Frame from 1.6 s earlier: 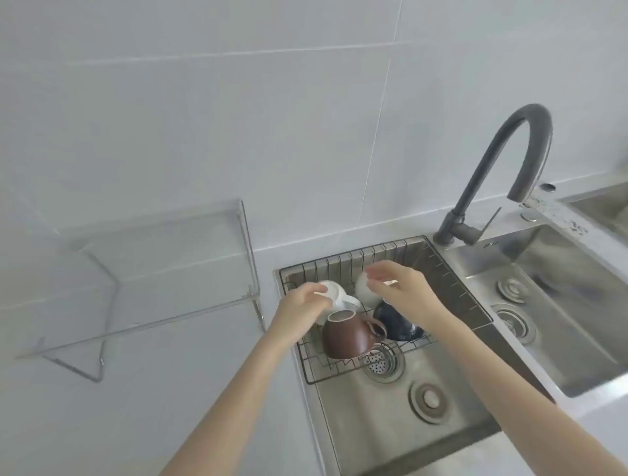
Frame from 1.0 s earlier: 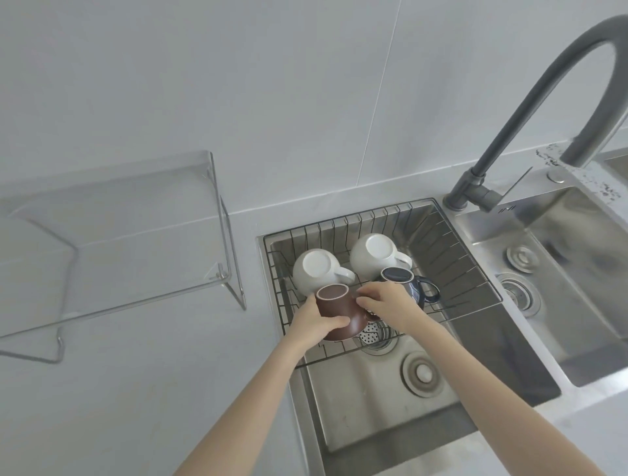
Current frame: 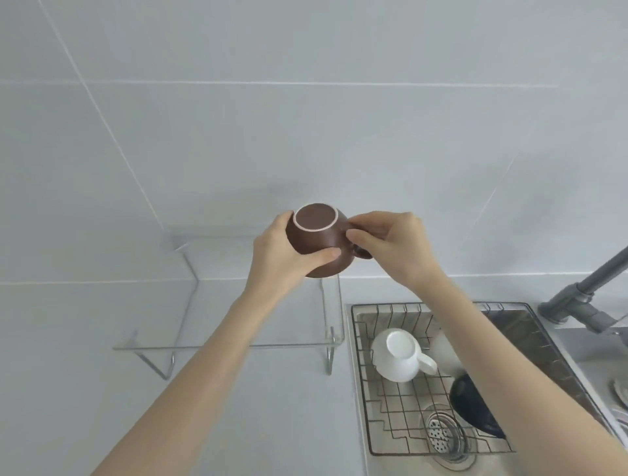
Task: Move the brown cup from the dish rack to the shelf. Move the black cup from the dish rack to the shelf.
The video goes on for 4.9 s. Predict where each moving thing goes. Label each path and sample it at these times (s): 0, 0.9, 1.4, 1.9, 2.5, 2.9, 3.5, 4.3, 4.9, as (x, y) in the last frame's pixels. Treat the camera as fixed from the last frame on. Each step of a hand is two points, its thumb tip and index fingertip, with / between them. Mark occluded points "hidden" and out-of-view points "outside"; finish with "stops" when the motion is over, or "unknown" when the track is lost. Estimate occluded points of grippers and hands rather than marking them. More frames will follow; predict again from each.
brown cup: (321, 239) (293, 249) stops
black cup: (475, 403) (475, 403) (475, 403) (483, 399) (480, 399) (454, 335) (290, 289) (291, 302) (290, 305)
left hand: (340, 252)/(313, 215) (303, 264)/(283, 226) (366, 271)/(354, 230) (490, 411)/(456, 372) (504, 424)/(476, 384) (485, 365)/(448, 326) (307, 321)/(281, 293) (306, 328)/(268, 290) (426, 364)/(415, 326)
right hand: (354, 233)/(345, 230) (315, 250)/(312, 244) (384, 251)/(375, 243) (527, 388)/(516, 380) (527, 403)/(515, 394) (502, 332)/(492, 319) (331, 273)/(318, 266) (324, 286)/(313, 275) (422, 305)/(415, 297)

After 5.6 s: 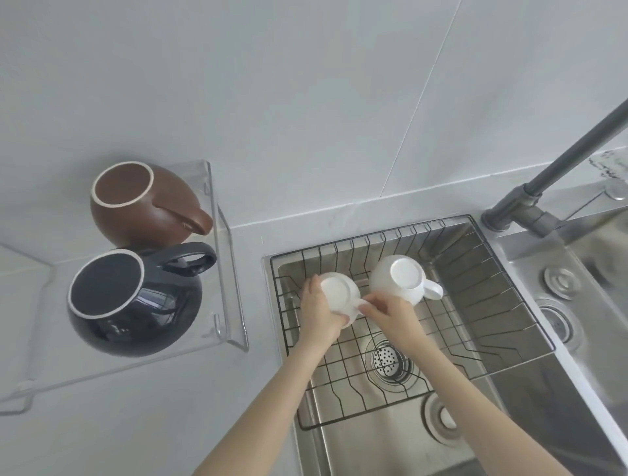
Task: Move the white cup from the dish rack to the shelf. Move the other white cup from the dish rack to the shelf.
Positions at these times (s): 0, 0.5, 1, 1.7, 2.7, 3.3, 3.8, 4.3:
white cup: (338, 298) (326, 272) outside outside (1, 231) stops
white cup: (398, 280) (398, 280) (398, 280) (398, 280) hidden (400, 283) (403, 280) (400, 260)
left hand: (350, 317)/(314, 275) (344, 296)/(305, 233) outside outside (154, 248)/(120, 166) (405, 303)/(382, 258) (418, 308)/(393, 264) (408, 290)/(381, 232)
right hand: (360, 306)/(358, 308) (362, 284)/(357, 286) outside outside (138, 172)/(122, 148) (439, 279)/(430, 265) (429, 286)/(425, 281) (432, 264)/(429, 262)

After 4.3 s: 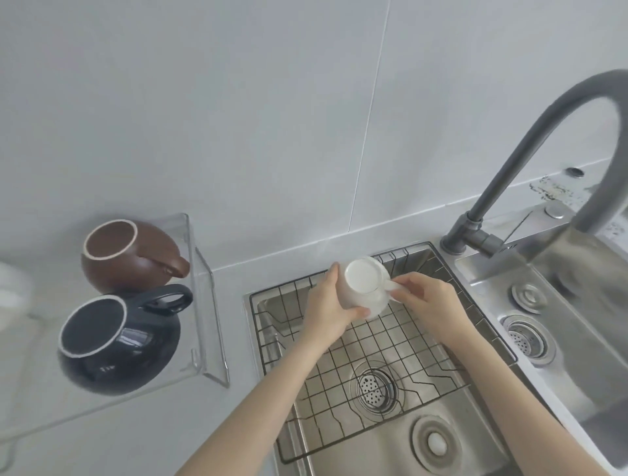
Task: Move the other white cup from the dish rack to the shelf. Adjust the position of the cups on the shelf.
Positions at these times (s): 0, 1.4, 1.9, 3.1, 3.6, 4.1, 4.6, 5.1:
brown cup: (129, 257) (129, 257) (129, 257) (129, 257) (129, 257) (129, 257) (129, 257) (117, 259)
white cup: (10, 295) (10, 295) (10, 295) (10, 295) outside outside outside outside
white cup: (364, 287) outside outside outside stops
left hand: (371, 314)/(344, 263) outside outside outside outside outside outside (24, 241)/(97, 238)
right hand: (388, 288)/(387, 286) outside outside outside outside outside (9, 232)/(34, 217) (137, 253)/(110, 248)

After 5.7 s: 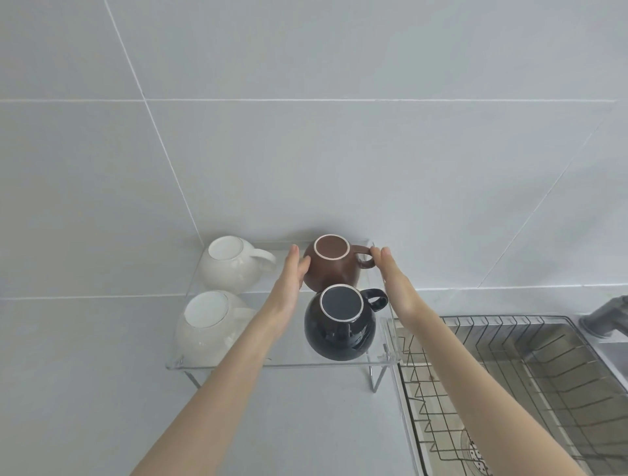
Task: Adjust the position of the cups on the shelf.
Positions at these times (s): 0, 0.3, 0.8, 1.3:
left hand: (296, 248)/(311, 255) (290, 268)/(304, 268) (288, 306)/(311, 304) (293, 302)/(308, 300)
right hand: (383, 248)/(361, 242) (404, 267)/(382, 260) (409, 312)/(384, 295) (411, 326)/(390, 305)

